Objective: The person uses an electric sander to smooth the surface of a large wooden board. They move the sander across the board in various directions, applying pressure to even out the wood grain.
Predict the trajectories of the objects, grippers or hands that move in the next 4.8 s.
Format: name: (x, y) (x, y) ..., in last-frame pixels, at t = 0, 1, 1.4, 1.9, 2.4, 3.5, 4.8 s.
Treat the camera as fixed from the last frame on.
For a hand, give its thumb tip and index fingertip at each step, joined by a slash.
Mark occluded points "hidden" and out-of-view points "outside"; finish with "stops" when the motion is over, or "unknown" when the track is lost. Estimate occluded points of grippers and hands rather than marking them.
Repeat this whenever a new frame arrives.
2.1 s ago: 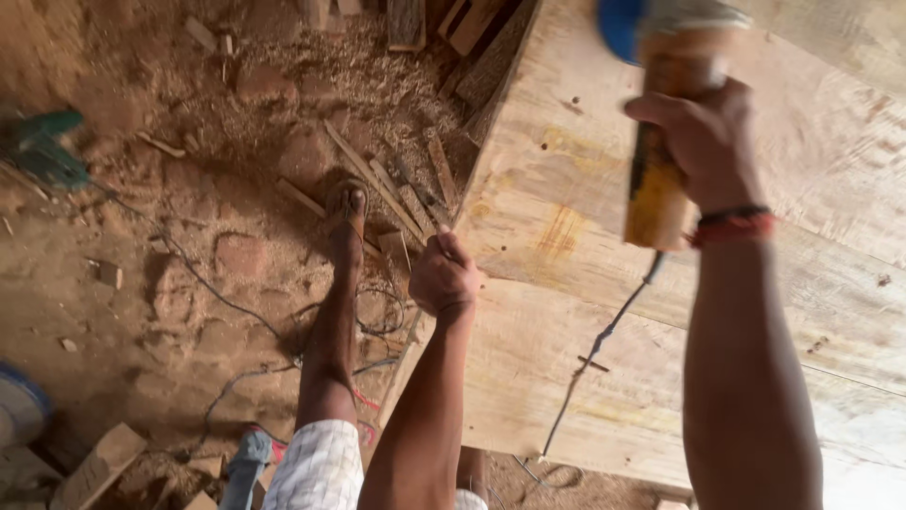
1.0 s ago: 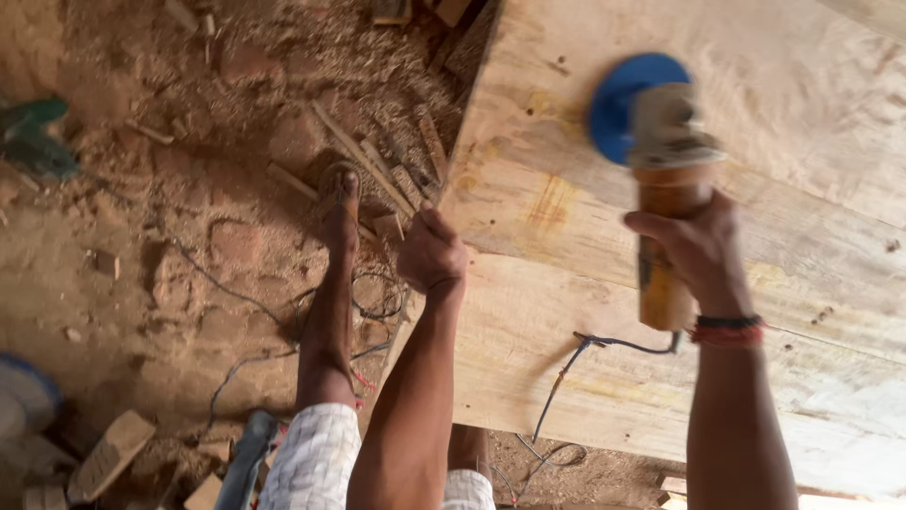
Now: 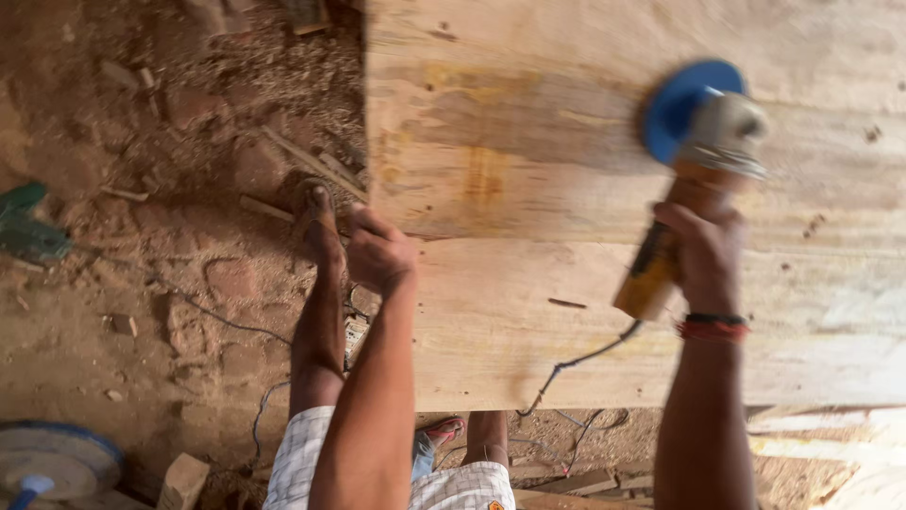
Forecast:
orange electric sander with blue disc and cord: (699, 184) (656, 382) (789, 447) outside outside hidden outside
left hand: (358, 206)/(371, 218) (478, 257)/(431, 241) (503, 292)/(467, 285) (499, 292)/(463, 284) outside/(653, 460) outside (853, 68)/(728, 14)
right hand: (661, 210)/(666, 203) (633, 404)/(643, 385) (775, 451)/(775, 435) outside outside unknown

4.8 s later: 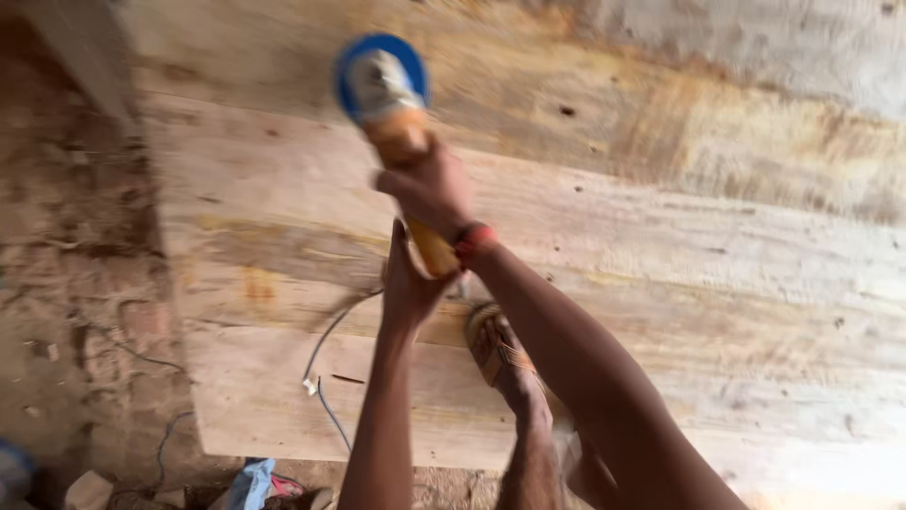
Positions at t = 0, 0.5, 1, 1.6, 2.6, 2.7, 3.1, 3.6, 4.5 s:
orange electric sander with blue disc and cord: (399, 142) (577, 177) (651, 199) (593, 213) (764, 107) (764, 108) (476, 7) (568, 38) (585, 11)
left hand: (467, 267)/(398, 220) (563, 269)/(535, 231) (615, 294)/(593, 244) (541, 296)/(540, 253) (545, 164)/(535, 133) (406, 168)/(380, 149) (224, 195)/(194, 229) (230, 203)/(198, 239) (231, 190)/(201, 228)
right hand: (386, 182)/(418, 145) (543, 201)/(548, 212) (617, 209)/(633, 201) (562, 222)/(582, 211) (745, 85)/(741, 91) (733, 98)/(740, 109) (443, 45)/(471, 30) (532, 49)/(546, 51) (555, 12)/(568, 12)

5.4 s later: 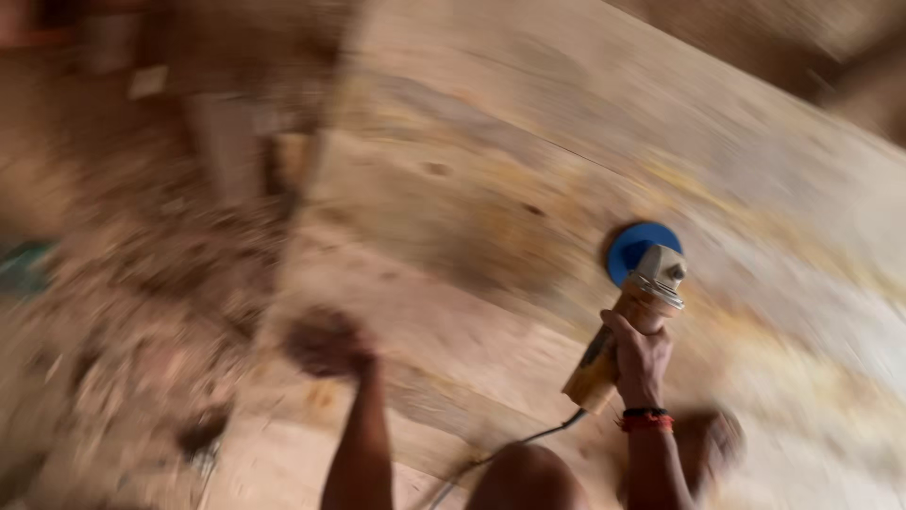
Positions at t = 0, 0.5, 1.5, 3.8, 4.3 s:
orange electric sander with blue disc and cord: (637, 305) (415, 159) (393, 130) (903, 394) (854, 312)
left hand: (333, 309)/(285, 329) (334, 307)/(287, 327) (338, 312)/(290, 331) (466, 301)/(414, 289) (676, 480)/(606, 426)
right hand: (602, 307)/(613, 303) (409, 201)/(432, 175) (380, 165)/(402, 150) (887, 378)/(881, 374) (833, 331)/(839, 322)

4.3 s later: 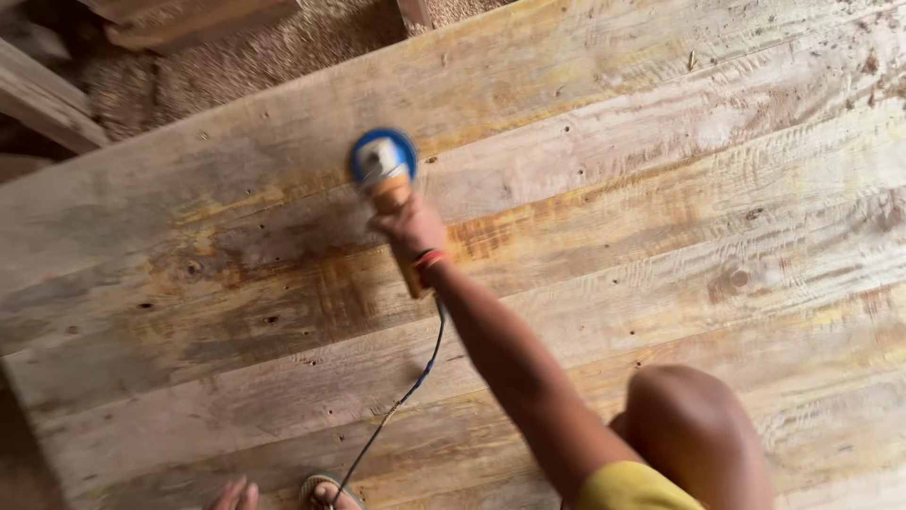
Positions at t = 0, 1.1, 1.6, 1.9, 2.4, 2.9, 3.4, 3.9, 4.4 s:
orange electric sander with blue disc and cord: (392, 195) (340, 214) (567, 247) (437, 269) (504, 244) (454, 266) (424, 261) (445, 254) (379, 277)
left hand: (272, 434)/(238, 424) (317, 323)/(281, 354) (312, 320)/(276, 355) (314, 322)/(280, 352) (315, 322)/(279, 352) (309, 328)/(280, 351) (310, 327)/(281, 350) (260, 414)/(247, 454) (266, 423)/(258, 466)
right hand: (377, 223)/(408, 206) (339, 244)/(373, 219) (531, 257)/(547, 254) (434, 299)/(461, 270) (475, 267)/(496, 254) (429, 292)/(459, 269) (415, 290)/(440, 268) (417, 275)/(439, 260) (365, 308)/(386, 296)

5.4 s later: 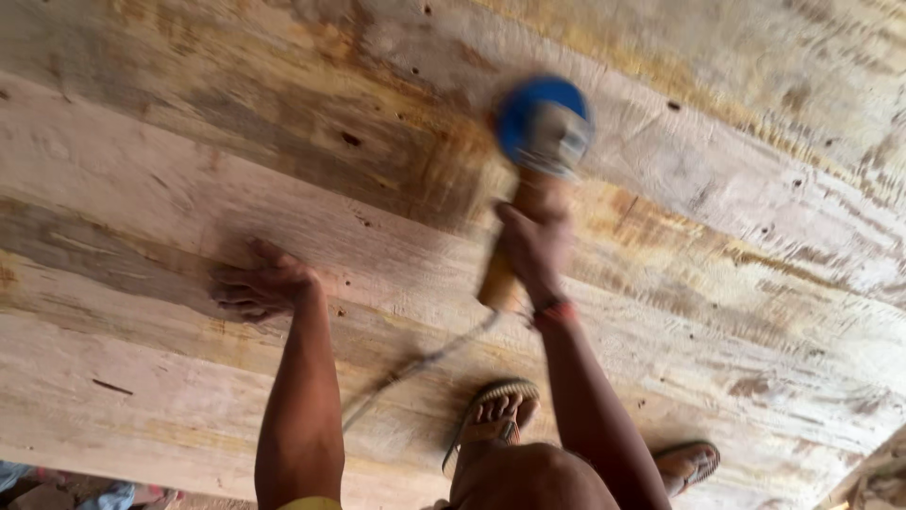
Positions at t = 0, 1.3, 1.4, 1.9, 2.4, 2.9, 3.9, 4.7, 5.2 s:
orange electric sander with blue disc and cord: (539, 187) (468, 189) (392, 148) (397, 117) (396, 90) (685, 264) (728, 288) (730, 280) (849, 309)
left hand: (253, 239)/(212, 278) (261, 238)/(216, 276) (258, 236)/(214, 275) (265, 238)/(220, 276) (262, 235)/(219, 275) (240, 239)/(197, 280) (569, 92)/(501, 75) stops
right hand: (498, 211)/(516, 207) (430, 226)/(466, 198) (371, 199)/(411, 166) (371, 162)/(384, 134) (383, 103)/(400, 90) (650, 268)/(655, 265) (704, 296)/(721, 290) (715, 293)/(732, 288) (831, 296)/(831, 292)

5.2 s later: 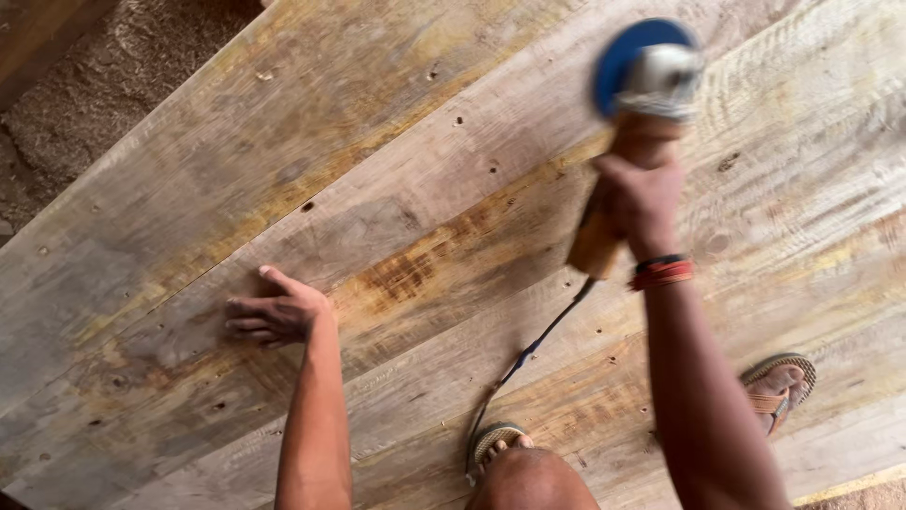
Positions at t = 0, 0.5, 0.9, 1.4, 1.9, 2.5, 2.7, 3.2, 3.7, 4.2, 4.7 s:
orange electric sander with blue disc and cord: (637, 144) (577, 209) (580, 200) (592, 228) (478, 259) (713, 108) (758, 107) (520, 164) (543, 212) (477, 323) (456, 289)
left hand: (262, 266)/(224, 305) (262, 264)/(224, 302) (262, 266)/(224, 304) (264, 263)/(226, 303) (262, 266)/(225, 305) (262, 265)/(228, 305) (262, 265)/(227, 306) (267, 264)/(225, 303) (322, 322)/(288, 323) outside outside
right hand: (596, 162)/(614, 140) (543, 237)/(571, 204) (541, 239)/(568, 205) (554, 251)/(576, 223) (469, 297)/(507, 258) (680, 110)/(694, 110) (720, 109)/(732, 111) (523, 154)/(529, 170) (491, 181)/(495, 183) (404, 313)/(404, 301) (421, 300)/(421, 287)

